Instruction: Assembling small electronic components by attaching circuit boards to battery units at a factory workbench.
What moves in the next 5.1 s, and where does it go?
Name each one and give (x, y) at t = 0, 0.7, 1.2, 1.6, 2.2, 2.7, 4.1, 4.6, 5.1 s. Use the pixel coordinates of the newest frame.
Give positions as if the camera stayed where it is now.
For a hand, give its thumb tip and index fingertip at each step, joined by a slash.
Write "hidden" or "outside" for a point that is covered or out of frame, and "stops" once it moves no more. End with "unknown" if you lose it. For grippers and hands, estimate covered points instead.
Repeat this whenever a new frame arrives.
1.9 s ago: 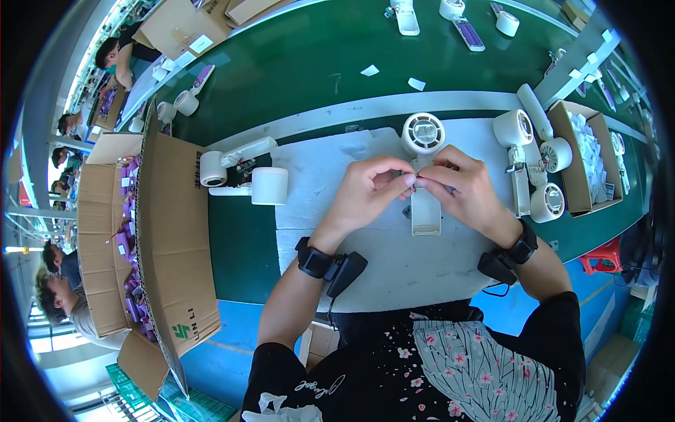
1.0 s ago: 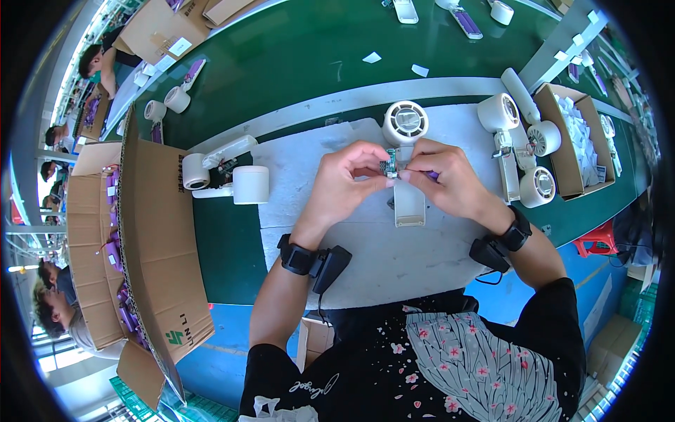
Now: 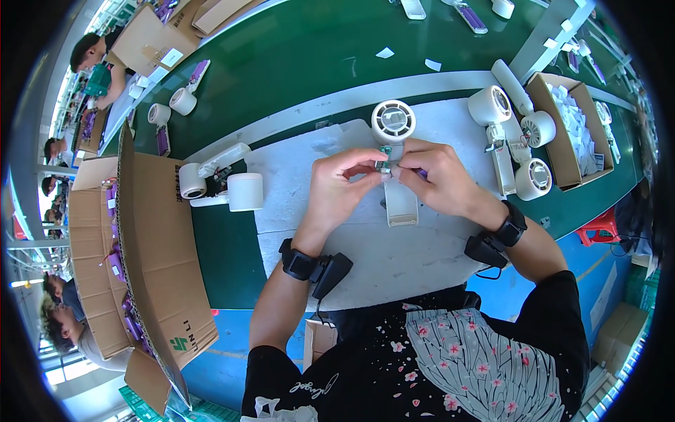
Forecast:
purple battery pack: (421, 173) (418, 172) (421, 169) (421, 169) (427, 167) (425, 173) (428, 188) stops
small green circuit board: (385, 161) (394, 160) (404, 161) (402, 158) (403, 159) (401, 163) (408, 171) (406, 165) (398, 160)
white handheld fan with open handle: (411, 5) (411, 5) (411, 5) (411, 5) (411, 5) (411, 5) outside (464, 12) (456, 124)
left hand: (384, 176)/(386, 153) (383, 175)/(387, 145) (386, 173)/(389, 156) (384, 171)/(390, 155) (388, 173)/(394, 153) (391, 179)/(400, 155) (397, 176)/(413, 158) (403, 178)/(413, 160) (395, 166)/(402, 150)
right hand: (402, 175)/(403, 175) (399, 173)/(394, 146) (397, 173)/(397, 150) (398, 172)/(397, 148) (407, 168)/(406, 148) (409, 170)/(408, 155) (490, 14)/(499, 10) (470, 19)/(482, 22) (470, 186)/(480, 164)

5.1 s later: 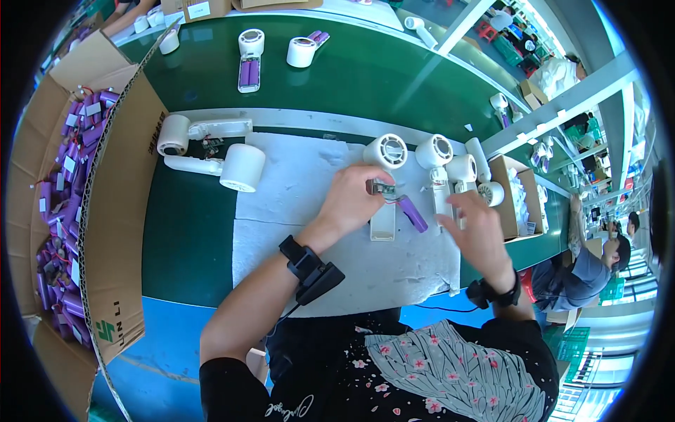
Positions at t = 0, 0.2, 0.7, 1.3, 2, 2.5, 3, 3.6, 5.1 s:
purple battery pack: (412, 214) (411, 206) (404, 207) (399, 204) (408, 206) (408, 213) (410, 224) (385, 219) (382, 212)
small green circuit board: (383, 189) (378, 187) (373, 187) (368, 186) (373, 186) (377, 187) (376, 187) (382, 188) (376, 187)
left hand: (379, 194)/(389, 182) (373, 193)/(384, 180) (366, 194)/(379, 181) (360, 195)/(372, 180) (367, 194)/(377, 179) (373, 196)/(382, 179) (376, 195)/(384, 181) (375, 193)/(385, 179) (373, 213)/(378, 185)
right hand: (437, 223)/(448, 207) (411, 221)/(415, 205) (407, 215)/(411, 212) (401, 214)/(406, 215) (510, 187)/(511, 181) (406, 225)/(397, 192) (417, 257)/(395, 195) (389, 248)/(385, 198) (384, 238)/(383, 186)

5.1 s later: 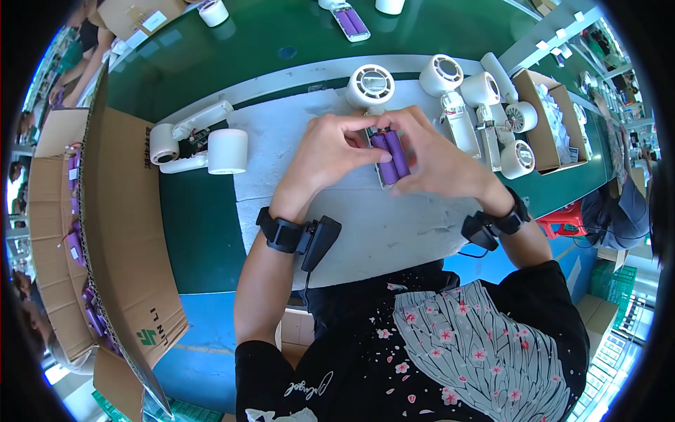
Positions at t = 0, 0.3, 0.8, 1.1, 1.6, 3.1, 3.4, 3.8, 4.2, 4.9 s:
white handheld fan with open handle: (377, 114) (377, 114) (377, 114) (377, 114) (370, 97) outside stops
purple battery pack: (389, 156) (390, 156) (391, 158) (395, 163) (391, 140) (416, 10) stops
small green circuit board: (379, 129) (379, 128) (376, 129) (376, 123) (375, 113) hidden hidden hidden hidden hidden
white handheld fan with open handle: (450, 100) (450, 100) (450, 100) (450, 100) (450, 100) (385, 138) (387, 141) (384, 143) (392, 143) (392, 144)
left hand: (381, 159)/(383, 126) (384, 159)/(383, 123) (384, 157)/(384, 122) (385, 160)/(388, 122) (379, 135)/(377, 99) (118, 265)/(88, 215) (130, 265)/(99, 213) (125, 251)/(101, 205) (111, 244)/(95, 225) (103, 234)/(102, 226)
right hand: (399, 185)/(384, 127) (398, 188)/(382, 125) (391, 165)/(388, 131) (384, 143)/(390, 134) (396, 148)/(379, 110) (374, 116)/(364, 77) (374, 120)/(365, 80) (370, 122)/(362, 81) (375, 127)/(368, 85) (367, 133)/(363, 89)

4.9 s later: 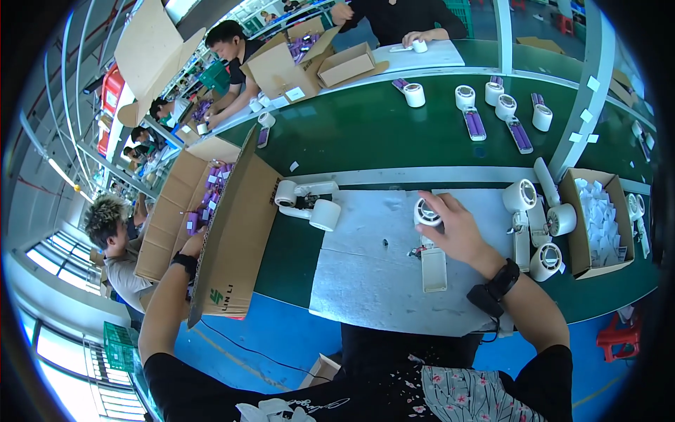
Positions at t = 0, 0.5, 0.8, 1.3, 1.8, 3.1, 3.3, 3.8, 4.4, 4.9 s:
bunch of purple battery packs: hidden hidden hidden hidden hidden (196, 225) (194, 229) (166, 211) (252, 181) (344, 238)
left hand: (215, 232)/(216, 226) (215, 227)/(213, 223) (220, 246)/(218, 236) (220, 225)/(217, 219) (218, 226)/(217, 223) (200, 235)/(195, 239) (187, 232)/(189, 234) (154, 207)/(160, 197) (232, 150)/(242, 140) (340, 244)/(339, 240)

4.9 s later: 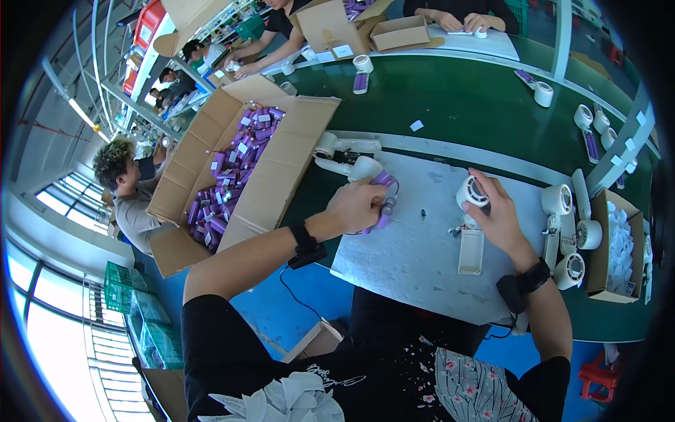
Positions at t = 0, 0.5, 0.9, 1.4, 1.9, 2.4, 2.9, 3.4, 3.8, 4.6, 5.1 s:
white handheld fan with open handle: (471, 218) (475, 219) (471, 219) (466, 217) (460, 216) (452, 211) (455, 211) (462, 218) (468, 216) stops
bunch of purple battery packs: hidden hidden hidden hidden hidden hidden hidden hidden (168, 177) (398, 168) (396, 168)
left hand: (374, 208)/(374, 203) (319, 172)/(331, 140) (218, 239)/(236, 193) (212, 222)/(213, 201) (257, 164)/(258, 150) (306, 115)/(308, 103) (337, 108)/(339, 100) (236, 149)/(240, 144) (182, 196)/(170, 152) (389, 181)/(389, 152) (379, 178)/(377, 170)
right hand: (469, 207)/(473, 171) (474, 206)/(476, 173) (468, 206)/(472, 171) (457, 209)/(465, 173) (451, 205)/(461, 170) (446, 204)/(455, 168) (445, 205)/(453, 167) (451, 208)/(461, 173) (460, 207)/(466, 172) (464, 207)/(470, 171) (466, 209)/(472, 172)

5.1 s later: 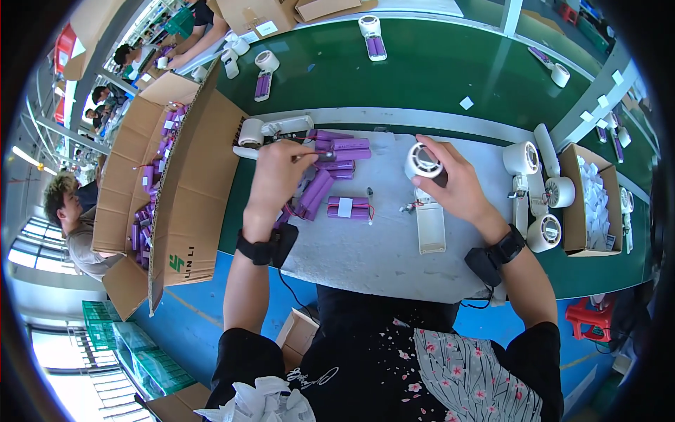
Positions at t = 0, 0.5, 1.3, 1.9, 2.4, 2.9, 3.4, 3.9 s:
white handheld fan with open handle: (426, 189) (434, 172) stops
purple battery pack: hidden (301, 162) (463, 169) (453, 195) (450, 202) (461, 199) (452, 208) (462, 199)
small green circuit board: (408, 208) (412, 184) (419, 184) (424, 183) (419, 183) (419, 183) (414, 188) (422, 184)
left hand: (314, 159)/(310, 151) (274, 140)/(267, 136) (422, 174)/(418, 156) (425, 201)/(429, 182) (417, 183)/(429, 168) (423, 197)/(427, 192) (425, 174)/(427, 186) (425, 187)/(431, 187)
right hand: (418, 179)/(419, 138) (432, 162)/(443, 126) (440, 183)/(454, 164) (437, 195)/(438, 180) (437, 200)/(440, 186) (436, 207)/(443, 184) (437, 210)/(437, 189) (440, 192)/(440, 187)

